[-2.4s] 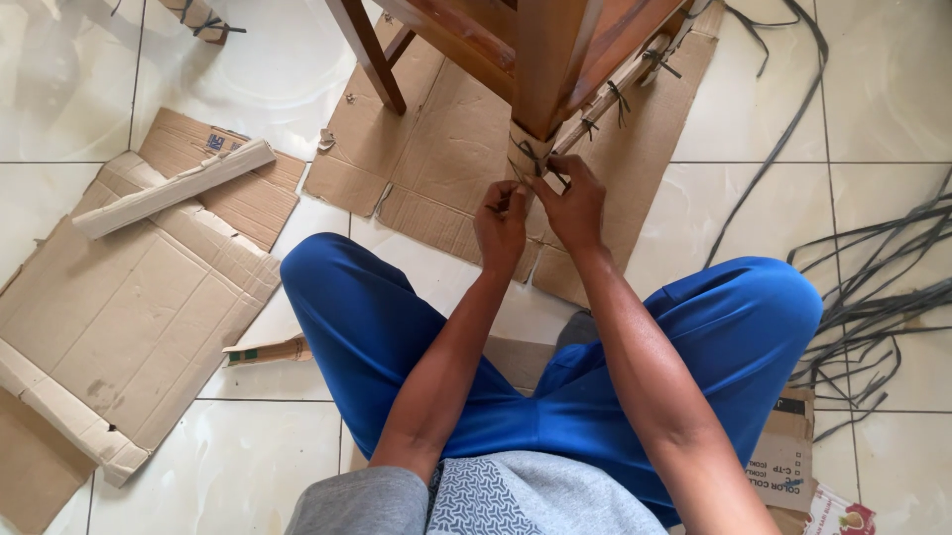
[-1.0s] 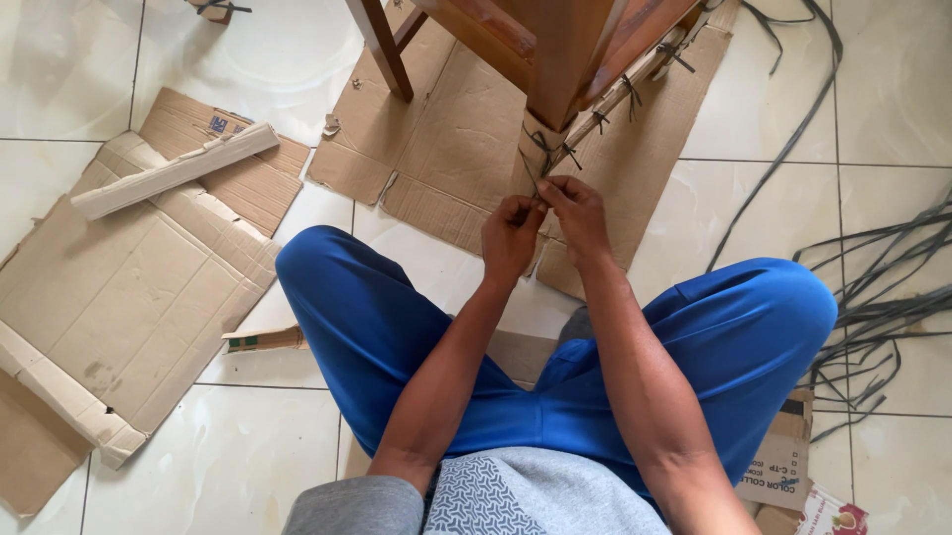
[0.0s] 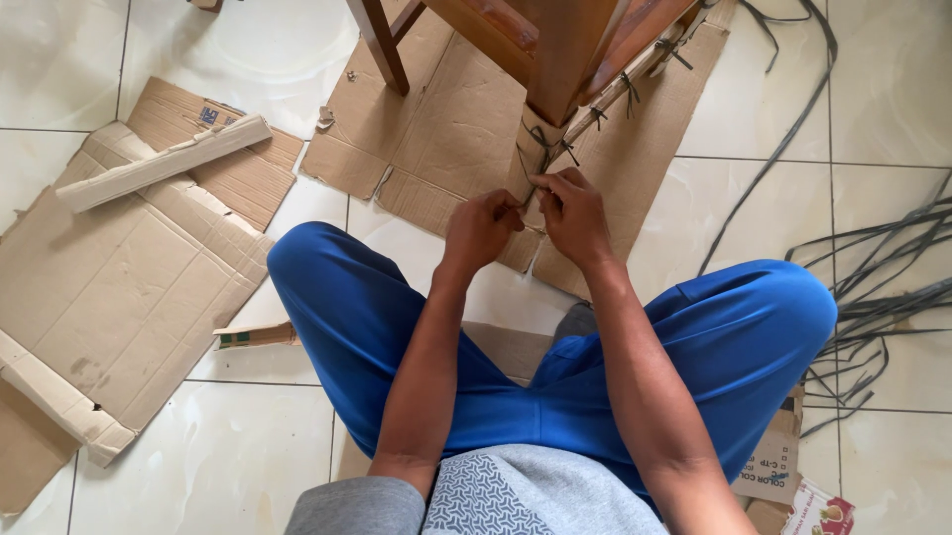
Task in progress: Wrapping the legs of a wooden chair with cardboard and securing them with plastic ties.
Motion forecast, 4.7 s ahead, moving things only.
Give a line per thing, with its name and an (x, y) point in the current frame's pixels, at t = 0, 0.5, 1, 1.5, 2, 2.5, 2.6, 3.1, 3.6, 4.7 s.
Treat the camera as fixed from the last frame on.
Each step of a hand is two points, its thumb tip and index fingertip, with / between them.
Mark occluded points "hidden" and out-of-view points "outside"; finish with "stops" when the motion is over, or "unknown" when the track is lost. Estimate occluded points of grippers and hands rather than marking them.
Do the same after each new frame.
short black plastic tie: (530, 195) (528, 197) (526, 173) (521, 164) (524, 181) (532, 170) (533, 164) (537, 158) (536, 156) (527, 163)
left hand: (516, 217)/(520, 213) (507, 228)/(514, 229) (516, 173)/(524, 174) (526, 178)/(526, 176) (517, 193)/(520, 186) (507, 177)/(506, 173) (505, 171)/(501, 166) (506, 154)/(502, 154) (504, 175)/(519, 163) (519, 163)/(517, 164)
right hand: (544, 194)/(529, 178) (540, 192)/(534, 182) (538, 184)/(533, 185) (537, 181)/(532, 178) (536, 192)/(526, 183) (554, 182)/(554, 180) (557, 181)/(560, 179) (563, 177)/(565, 179) (558, 180)/(552, 168) (534, 174)/(528, 166)

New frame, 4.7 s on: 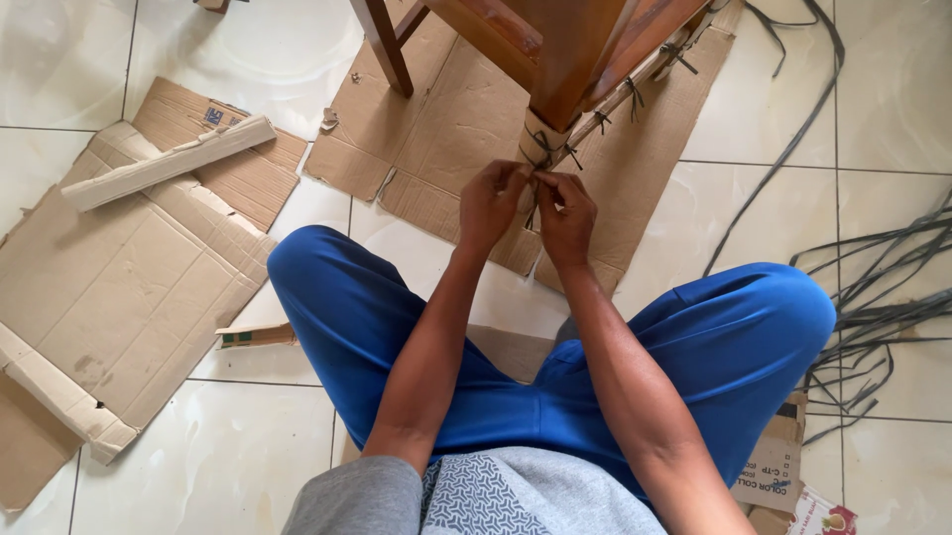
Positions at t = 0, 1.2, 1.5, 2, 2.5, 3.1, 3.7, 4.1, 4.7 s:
left hand: (526, 172)/(524, 172) (532, 182)/(531, 182) (531, 183)/(531, 182) (530, 181)/(524, 172) (529, 173)/(527, 166) (532, 164)/(533, 159) (536, 173)/(532, 159) (518, 178)/(519, 174) (592, 269)/(590, 264)
right hand: (541, 182)/(535, 174) (538, 184)/(538, 177) (534, 186)/(535, 174) (531, 188)/(533, 180) (532, 188)/(535, 186) (531, 195)/(532, 192) (535, 218)/(539, 211) (556, 246)/(555, 239) (613, 274)/(618, 270)

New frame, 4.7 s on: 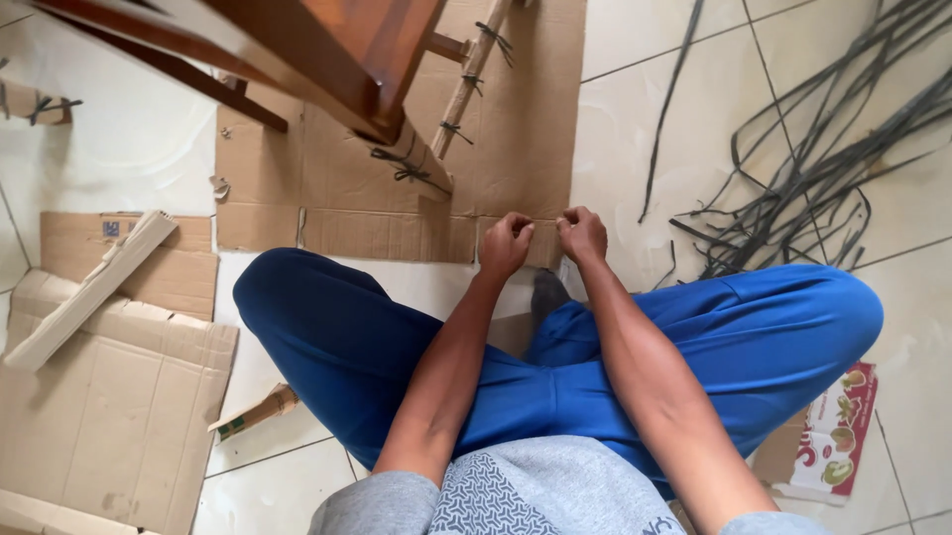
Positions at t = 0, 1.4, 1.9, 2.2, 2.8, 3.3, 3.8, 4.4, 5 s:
bundle of black plastic straps: (811, 186) (811, 186) (811, 186) (819, 170) (698, 108) (691, 118) stops
short black plastic tie: hidden hidden hidden hidden hidden (609, 232) (581, 244) (541, 260) (486, 223)
left hand: (530, 228)/(528, 223) (553, 256)/(543, 233) (553, 266)/(543, 234) (553, 263)/(546, 231) (551, 259)/(549, 227) (555, 260)/(551, 231) (553, 240)/(551, 230) (547, 218)/(546, 217) (473, 208)/(492, 212)
right hand: (560, 221)/(565, 214) (734, 236)/(771, 247) (784, 241)/(799, 289) (726, 215)/(771, 231) (649, 133)/(642, 155) (614, 216)/(614, 216) (583, 232)/(585, 236) (554, 267)/(549, 266) (495, 226)/(496, 231)

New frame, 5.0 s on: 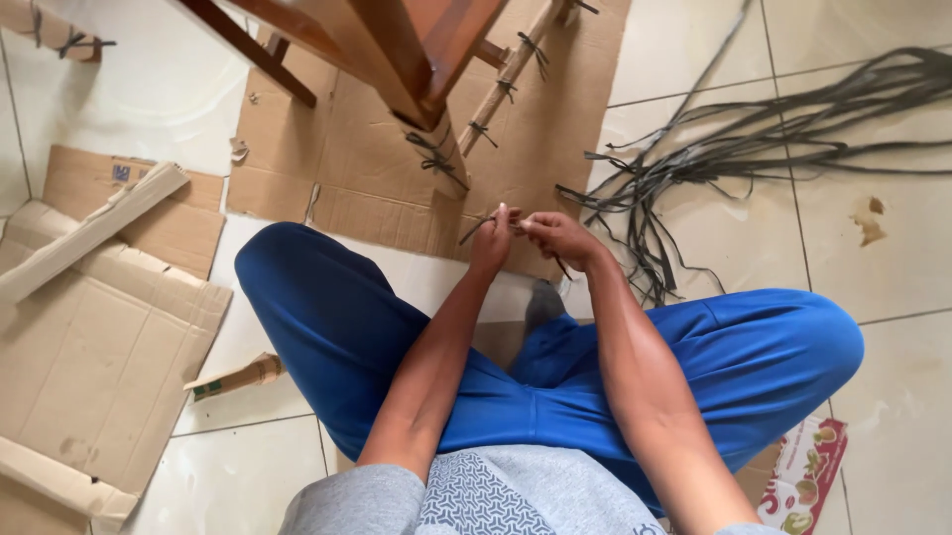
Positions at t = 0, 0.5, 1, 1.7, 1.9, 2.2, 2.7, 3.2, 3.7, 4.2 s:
short black plastic tie: (515, 223) (542, 162) (509, 172) (507, 179) (493, 182) (471, 171) (449, 191) (448, 203) (447, 214) (446, 204)
left hand: (505, 206)/(520, 214) (473, 188)/(407, 170) (461, 173)/(427, 142) (461, 187)/(423, 127) (457, 184)/(419, 144) (455, 185)/(423, 178) (447, 188)/(443, 186) (444, 192)/(445, 196) (449, 198)/(448, 204) (454, 203)/(450, 204)
right hand: (524, 227)/(524, 232) (550, 130)/(547, 143) (465, 118)/(470, 133) (468, 124)/(467, 133) (472, 142)/(470, 149) (478, 163)/(475, 163) (458, 196)/(460, 195) (452, 209)/(452, 213) (443, 228)/(440, 232) (447, 192)/(450, 188)

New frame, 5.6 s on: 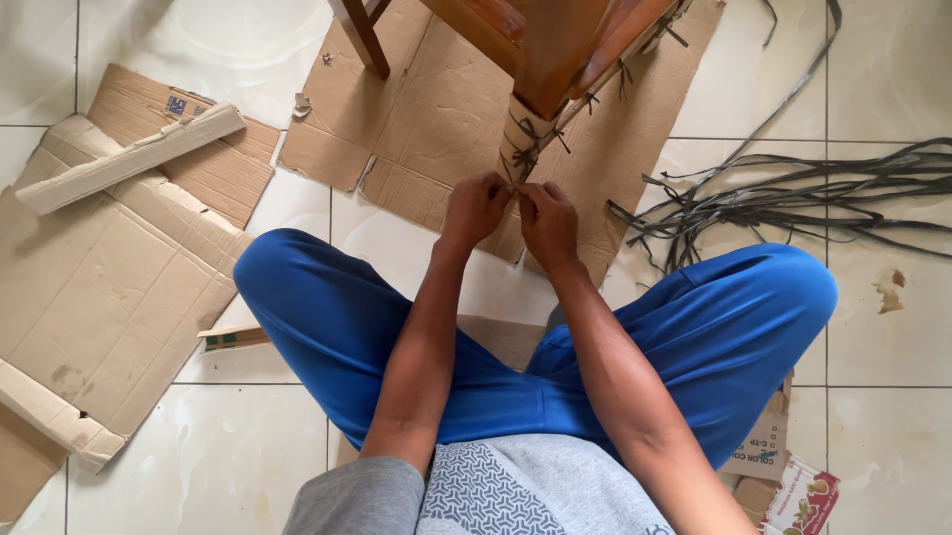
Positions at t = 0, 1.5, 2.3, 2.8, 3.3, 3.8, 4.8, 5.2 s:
short black plastic tie: (515, 187) (513, 178) (520, 178) (519, 172) (520, 178) (515, 182) (524, 177) (531, 175)
left hand: (508, 192)/(505, 191) (488, 168)/(509, 180) (500, 186)/(500, 187) (493, 181)/(491, 183) (498, 193)/(507, 189) (505, 191)/(507, 186) (516, 178)/(515, 174) (517, 175)/(518, 176)
right hand: (521, 196)/(516, 192) (520, 190)/(520, 186) (537, 186)/(540, 180) (544, 177)/(549, 176) (531, 186)/(530, 177) (522, 191)/(518, 177) (525, 189)/(526, 183) (528, 182)/(528, 179)

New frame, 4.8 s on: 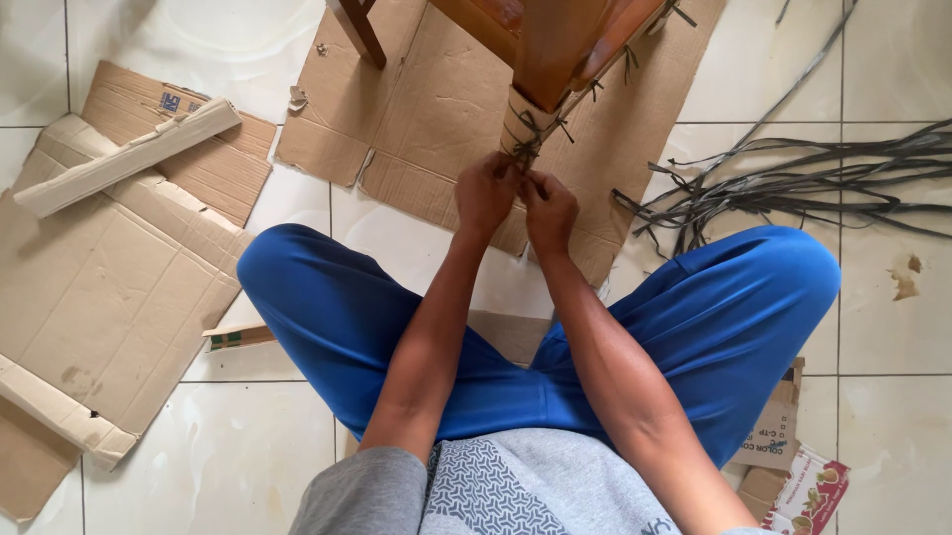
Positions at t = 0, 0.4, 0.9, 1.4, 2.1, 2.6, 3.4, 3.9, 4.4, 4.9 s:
left hand: (514, 170)/(513, 165) (515, 166)/(517, 166) (517, 167)/(519, 169) (513, 166)/(513, 174) (520, 166)/(516, 163) (513, 157)/(512, 155) (513, 155)/(513, 154) (513, 160)/(523, 174) (580, 228)/(574, 229) (581, 234)/(577, 234)
right hand: (524, 180)/(525, 174) (527, 173)/(526, 170) (531, 174)/(534, 169) (522, 174)/(523, 168) (522, 174)/(524, 169) (523, 179)/(526, 180) (515, 187)/(518, 188) (537, 213)/(536, 207) (632, 235)/(638, 232) (670, 248)/(671, 248)

